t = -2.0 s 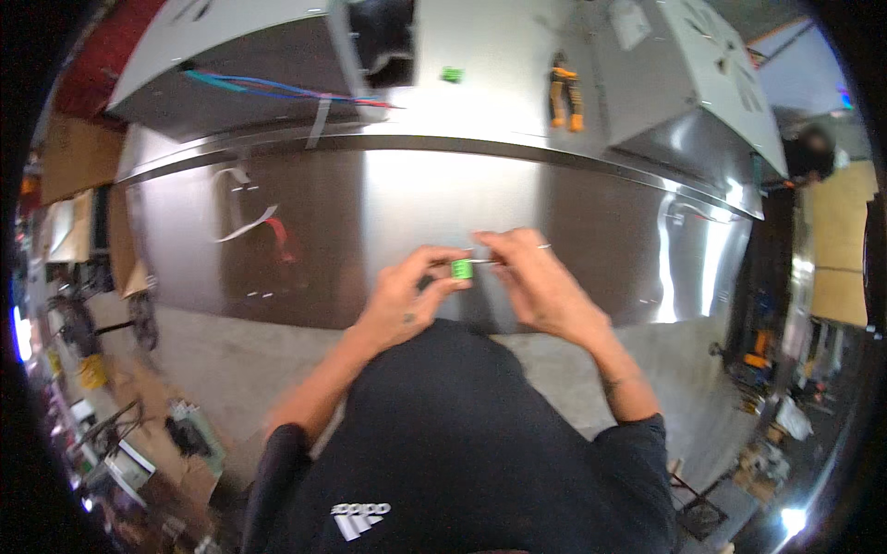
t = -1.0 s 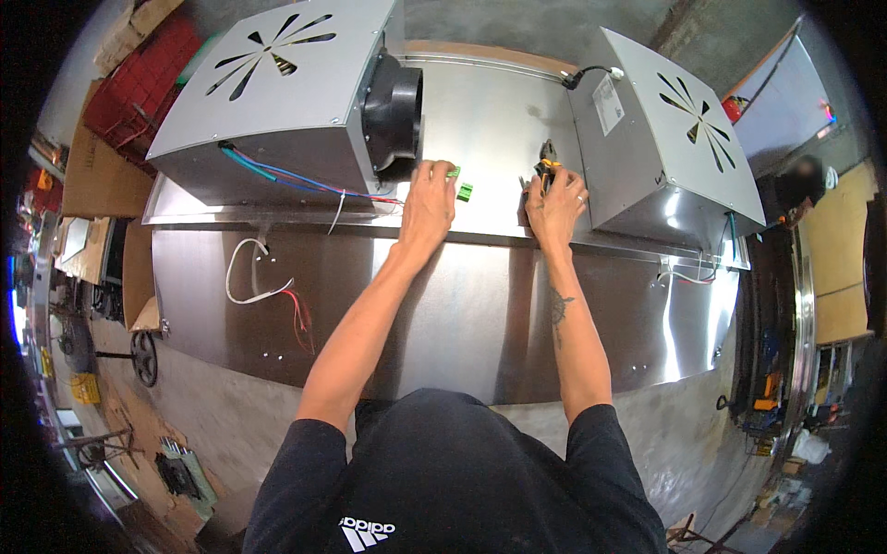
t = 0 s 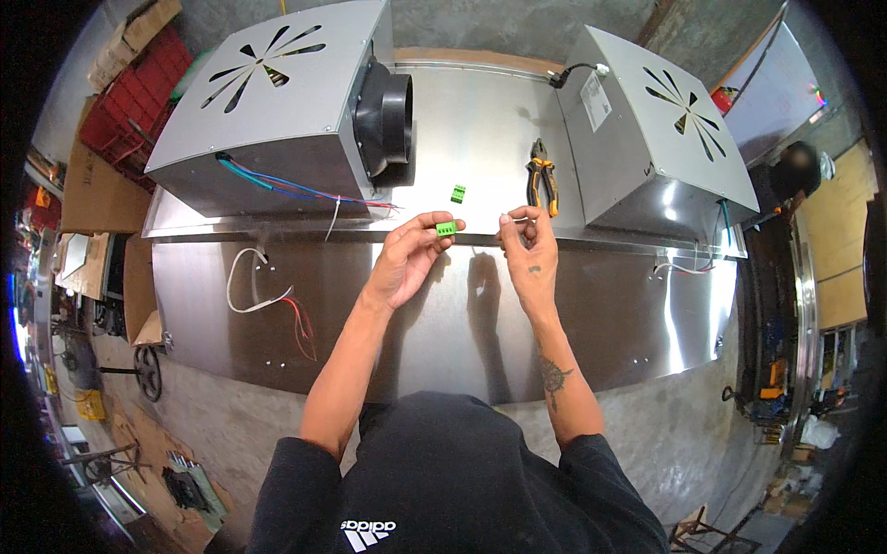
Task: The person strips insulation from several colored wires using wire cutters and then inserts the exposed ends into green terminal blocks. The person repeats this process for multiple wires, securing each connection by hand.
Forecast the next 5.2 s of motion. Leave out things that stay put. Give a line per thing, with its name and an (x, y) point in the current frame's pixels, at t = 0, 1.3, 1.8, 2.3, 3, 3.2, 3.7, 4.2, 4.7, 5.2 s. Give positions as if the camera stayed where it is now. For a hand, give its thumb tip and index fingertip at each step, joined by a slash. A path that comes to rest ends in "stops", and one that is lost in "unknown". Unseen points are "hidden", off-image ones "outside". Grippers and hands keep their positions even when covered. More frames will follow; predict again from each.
green terminal block: (446, 229) (478, 241) (469, 240) (444, 200) (437, 197) stops
green terminal block: (457, 194) (457, 194) (457, 194) (457, 194) (457, 194) (457, 194) (456, 180) (714, 292) (713, 232) hidden
small black screwdriver: (518, 222) (500, 227) (499, 225) (473, 191) stops
white cable with colored wires: (252, 307) (252, 307) (252, 307) (252, 307) (243, 304) (245, 307) (241, 298) (262, 278) (250, 286) (268, 296)
left hand: (433, 232)/(449, 218) (480, 257)/(473, 229) (471, 248)/(462, 230) (447, 212)/(440, 196) (272, 316)/(277, 298) (281, 308)/(281, 297) (279, 296)/(277, 287) (268, 291)/(266, 286) (263, 299)/(258, 297) (301, 298)/(297, 297)
right hand: (505, 219)/(507, 216) (487, 237)/(498, 216) (489, 232)/(494, 215) (502, 197)/(506, 180) (536, 178)/(558, 159) (533, 176)/(551, 156) (456, 196)/(465, 180) (707, 275)/(709, 287) (725, 279)/(730, 285) (535, 191)/(561, 173)

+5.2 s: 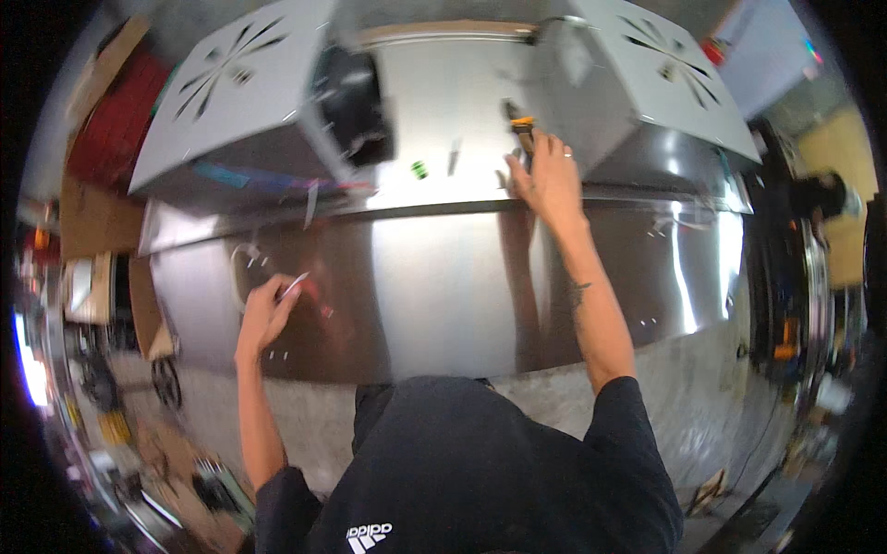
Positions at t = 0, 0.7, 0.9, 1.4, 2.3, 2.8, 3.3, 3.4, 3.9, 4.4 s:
orange and black pliers: (523, 130) (505, 188) (401, 306) (358, 277) (326, 327) (329, 310) (333, 306) stops
white cable with colored wires: (263, 291) (234, 301) (234, 301) (233, 308) (241, 306) (240, 306) (240, 306) (241, 306) (236, 306) (231, 305)
left hand: (296, 288)/(292, 289) (295, 259)/(305, 263) (304, 265)/(315, 264) (310, 287)/(319, 284) (310, 265)/(314, 265) (309, 267)/(313, 265) (312, 275)/(313, 268) (314, 277)/(314, 269) (312, 284)/(314, 278) (308, 287)/(310, 275)
right hand: (524, 154)/(550, 134) (475, 189)/(492, 179) (375, 304)/(391, 292) (322, 276)/(348, 262) (312, 333)/(313, 330) (313, 324)/(332, 330) (318, 320)/(339, 329) (318, 319)/(339, 329) (317, 317)/(335, 315) (316, 316)/(334, 306)

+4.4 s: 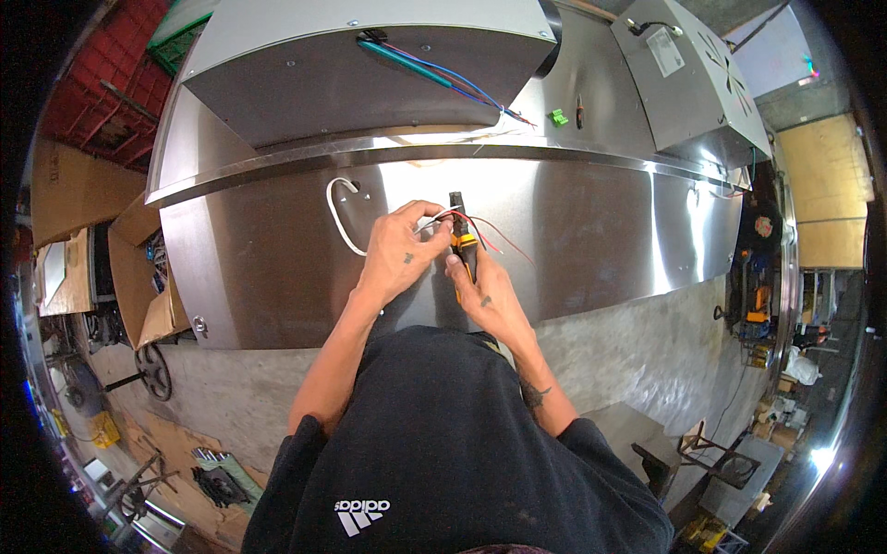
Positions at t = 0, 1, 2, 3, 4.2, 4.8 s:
orange and black pliers: (463, 241) (467, 241) (468, 228) (463, 215) (531, 192) (477, 191)
white cable with colored wires: (364, 253) (366, 249) (347, 257) (330, 255) (363, 265) (368, 257)
left hand: (445, 227)/(440, 214) (451, 229)/(447, 213) (410, 203)/(404, 199) (390, 212)/(388, 204) (434, 220)/(423, 223) (445, 226)/(433, 222)
right hand: (454, 260)/(459, 248) (453, 256)/(458, 237) (454, 241)/(481, 218) (465, 236)/(485, 206) (525, 194)/(530, 177) (458, 209)/(464, 188)

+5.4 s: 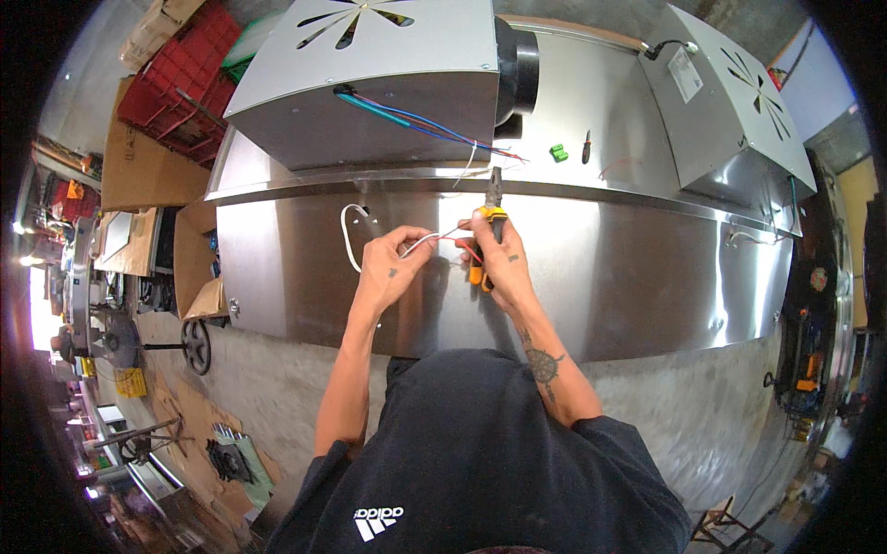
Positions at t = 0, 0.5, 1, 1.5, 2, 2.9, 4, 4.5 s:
orange and black pliers: (489, 223) (467, 270) (456, 265) (458, 264) (460, 262) (462, 263) (462, 258) (536, 190)
white cable with colored wires: (362, 269) (360, 271) (360, 270) (361, 270) (364, 264) (365, 261) (368, 264) (426, 197)
left hand: (429, 243)/(426, 239) (425, 229)/(424, 233) (425, 230)/(426, 238) (431, 235)/(430, 239) (433, 238)/(428, 226) (437, 237)/(434, 227) (443, 243)/(440, 232) (521, 172)/(517, 164)
right hand: (477, 216)/(476, 215) (459, 284)/(460, 273) (450, 282)/(460, 254) (453, 281)/(466, 253) (453, 275)/(461, 277) (454, 273)/(463, 274) (450, 269)/(462, 259) (519, 200)/(524, 206)

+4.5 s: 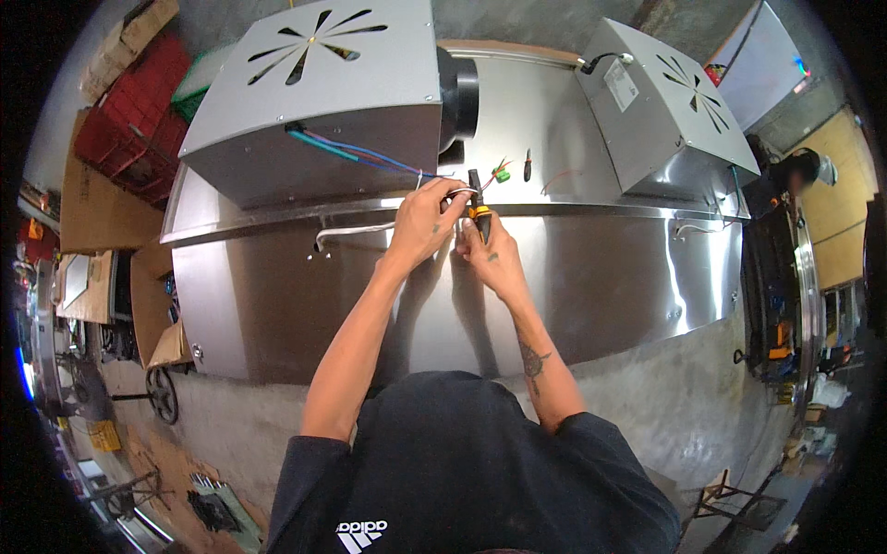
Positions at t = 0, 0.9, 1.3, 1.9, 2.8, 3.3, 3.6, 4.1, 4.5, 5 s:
right hand: (464, 223)/(470, 229) (467, 204)/(463, 227) (465, 211)/(460, 227) (464, 209)/(465, 228) (471, 213)/(481, 213) (466, 209)/(471, 222) (467, 204)/(474, 224) (464, 209)/(477, 221) (466, 207)/(477, 214) (473, 220)/(481, 209)

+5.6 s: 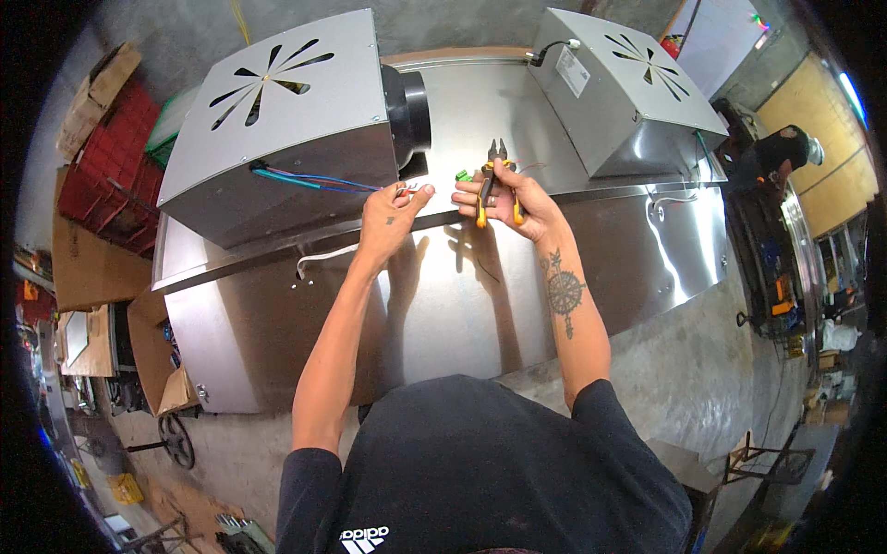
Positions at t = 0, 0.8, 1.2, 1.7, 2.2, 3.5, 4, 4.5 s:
orange and black pliers: (499, 177) (473, 271) (527, 154) (403, 254) (412, 276) (395, 309) stops
white cable with colored wires: (346, 249) (324, 260) (305, 289) (306, 304) (305, 307) (311, 319) stops
left hand: (431, 188)/(411, 212) (387, 230)/(385, 219) (366, 265)/(365, 261) (360, 290)/(362, 286) (363, 289)/(362, 285) (372, 304)/(366, 293) (374, 306)/(367, 292) (394, 314)/(368, 313)
right hand: (495, 160)/(474, 178) (477, 287)/(487, 259) (523, 176)/(535, 152) (370, 280)/(380, 251) (392, 282)/(387, 273) (383, 322)/(396, 311) (387, 320)/(395, 302) (391, 325)/(392, 299)

